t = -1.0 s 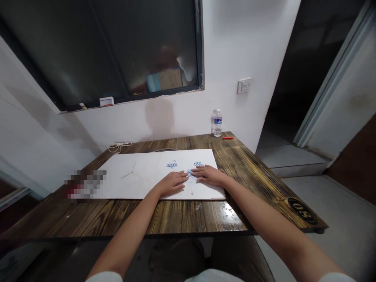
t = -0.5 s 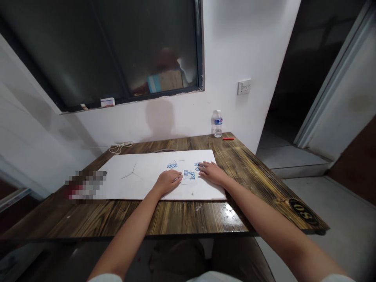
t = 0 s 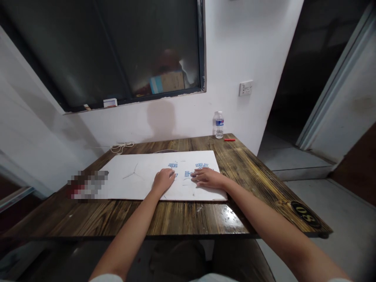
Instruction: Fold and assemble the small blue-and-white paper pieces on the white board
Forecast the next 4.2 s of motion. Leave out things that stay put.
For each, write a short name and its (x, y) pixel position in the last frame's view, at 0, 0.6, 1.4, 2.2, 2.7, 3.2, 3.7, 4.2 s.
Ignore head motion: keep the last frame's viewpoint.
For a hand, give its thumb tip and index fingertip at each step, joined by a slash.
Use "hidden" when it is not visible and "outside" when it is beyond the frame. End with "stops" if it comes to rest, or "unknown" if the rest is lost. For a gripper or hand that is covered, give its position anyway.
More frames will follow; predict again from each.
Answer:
left hand: (175, 174)/(176, 173) (186, 189)/(192, 182) (183, 181)/(187, 175) (184, 184)/(188, 178) (183, 182)/(187, 179) (183, 181)/(185, 177) (176, 175)/(176, 171) (176, 174)/(175, 168)
right hand: (197, 185)/(191, 181) (197, 181)/(193, 171) (194, 189)/(188, 180) (197, 180)/(194, 171) (193, 186)/(189, 175) (194, 184)/(191, 175) stops

